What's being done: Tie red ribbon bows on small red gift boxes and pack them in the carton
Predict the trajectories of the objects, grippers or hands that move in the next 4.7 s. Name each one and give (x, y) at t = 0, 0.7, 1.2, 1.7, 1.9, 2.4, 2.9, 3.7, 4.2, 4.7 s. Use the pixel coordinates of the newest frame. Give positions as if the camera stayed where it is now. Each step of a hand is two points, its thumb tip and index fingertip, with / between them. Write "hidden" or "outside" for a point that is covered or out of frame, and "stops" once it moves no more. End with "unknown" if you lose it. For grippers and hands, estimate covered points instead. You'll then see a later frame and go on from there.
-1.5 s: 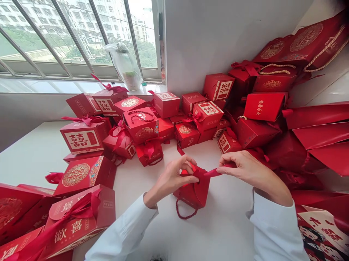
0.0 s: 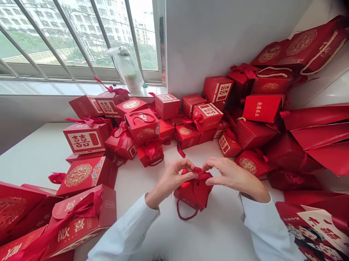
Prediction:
red satin ribbon: (202, 178) (206, 177) (200, 167) (194, 166) (194, 171) (195, 182) (194, 180) (204, 175) (207, 168) (203, 193)
left hand: (199, 173)/(196, 174) (199, 171)/(197, 173) (204, 182)/(200, 164) (202, 183)/(198, 182) (200, 182)/(194, 182) (200, 177)/(191, 181) (195, 180)/(191, 176) (205, 181)/(196, 180) (204, 182)/(199, 176) (199, 178)/(197, 180)
right hand: (208, 180)/(205, 175) (219, 174)/(212, 173) (202, 156)/(198, 160) (196, 158)/(192, 171) (198, 166)/(197, 184) (205, 203)/(203, 195) (190, 190)/(199, 201) (214, 167)/(216, 171) (205, 155)/(202, 148) (199, 195)/(191, 194)

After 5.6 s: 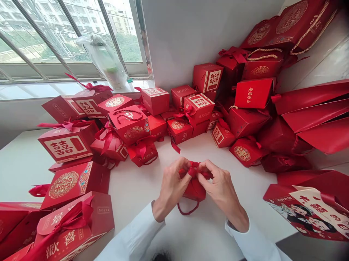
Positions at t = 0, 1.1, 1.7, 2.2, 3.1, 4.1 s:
left hand: (191, 169)/(192, 173) (195, 168)/(193, 172) (187, 165)/(191, 165) (186, 169)/(195, 165) (189, 172)/(192, 160) (189, 170)/(191, 156)

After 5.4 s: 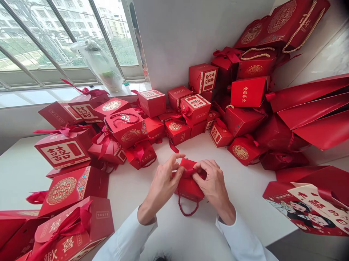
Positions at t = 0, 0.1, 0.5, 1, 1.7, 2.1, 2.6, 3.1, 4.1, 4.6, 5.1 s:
red satin ribbon: (189, 173) (189, 172) (190, 172) (191, 173) (190, 174) (191, 171) (189, 172) (191, 175) (193, 176) (196, 175) (198, 174)
left hand: (183, 167)/(186, 160) (184, 167)/(186, 160) (185, 170)/(187, 162) (188, 170)/(187, 160) (189, 173)/(187, 162) (189, 171)/(186, 162) (188, 172)/(187, 163) (190, 172)/(187, 161) (186, 169)/(186, 161) (186, 177)/(190, 181) (194, 186)/(196, 192)
right hand: (196, 171)/(195, 174) (195, 171)/(194, 174) (193, 170)/(194, 175) (192, 170)/(193, 175) (194, 171)/(194, 175) (196, 170)/(195, 166) (194, 170)/(191, 170) (196, 172)/(197, 176) (211, 169)/(208, 169) (202, 171)/(199, 172) (206, 164)/(203, 161)

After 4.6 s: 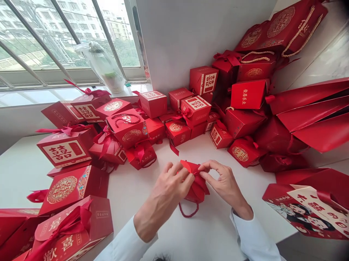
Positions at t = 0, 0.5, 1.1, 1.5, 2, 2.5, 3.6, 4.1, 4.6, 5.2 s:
small red gift box with rope handles: (193, 184) (194, 184) (193, 185) (193, 184) (192, 184) (190, 183) (186, 157) (188, 159) stops
red satin ribbon: (196, 176) (198, 175) (197, 179) (197, 177) (195, 174) (192, 170) (186, 148) (188, 147) (188, 151) (189, 152)
left hand: (186, 178)/(190, 182) (194, 187)/(196, 193) (193, 179)/(194, 179) (193, 181)/(190, 180) (194, 166)/(193, 173) (189, 161)/(189, 167) (185, 143)/(186, 149) (187, 148)/(186, 146) (184, 153)/(185, 155) (186, 153)/(186, 153)
right hand: (202, 171)/(199, 172) (206, 165)/(203, 162) (204, 180)/(201, 171) (203, 167)/(198, 168) (199, 163)/(195, 167) (196, 166)/(198, 166) (189, 145)/(186, 146) (191, 142)/(188, 138) (193, 140)/(191, 137) (190, 144)/(192, 146)

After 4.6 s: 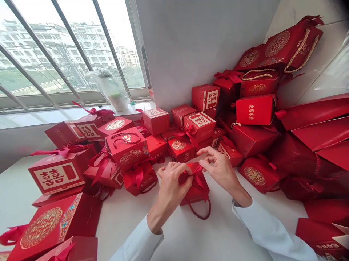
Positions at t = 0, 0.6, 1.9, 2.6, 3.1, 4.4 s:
left hand: (190, 177)/(191, 179) (192, 176)/(192, 177) (180, 169)/(178, 176) (175, 179)/(181, 181) (174, 165)/(175, 170) (170, 172)/(171, 171)
right hand: (200, 161)/(197, 157) (197, 166)/(199, 168) (196, 169)/(194, 159) (197, 165)/(200, 155) (203, 156)/(203, 156) (197, 167)/(193, 167)

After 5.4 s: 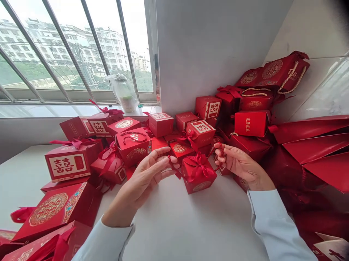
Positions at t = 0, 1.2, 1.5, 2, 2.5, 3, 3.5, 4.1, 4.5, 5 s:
small red gift box with rope handles: (198, 174) (212, 154) (218, 158) (217, 156) (215, 161) (222, 166) (218, 163) (236, 171) (234, 173) (230, 182)
red satin ribbon: (198, 165) (214, 147) (219, 146) (218, 145) (220, 149) (222, 148) (219, 151) (235, 157) (245, 162) (240, 169)
left hand: (170, 158)/(171, 151) (203, 156)/(199, 155) (205, 155)/(204, 155) (207, 150)/(201, 155) (211, 169)/(204, 147) (214, 181)/(222, 155) (219, 177)/(212, 149) (223, 179)/(224, 160) (218, 175)/(221, 162) (225, 176)/(220, 165)
right hand: (223, 149)/(217, 147) (220, 134)/(222, 127) (224, 132)/(227, 126) (226, 132)/(227, 126) (237, 129)/(233, 124) (243, 129)/(235, 123) (233, 136)/(236, 133) (250, 130)/(251, 126) (262, 130)/(266, 125) (252, 135)/(254, 127)

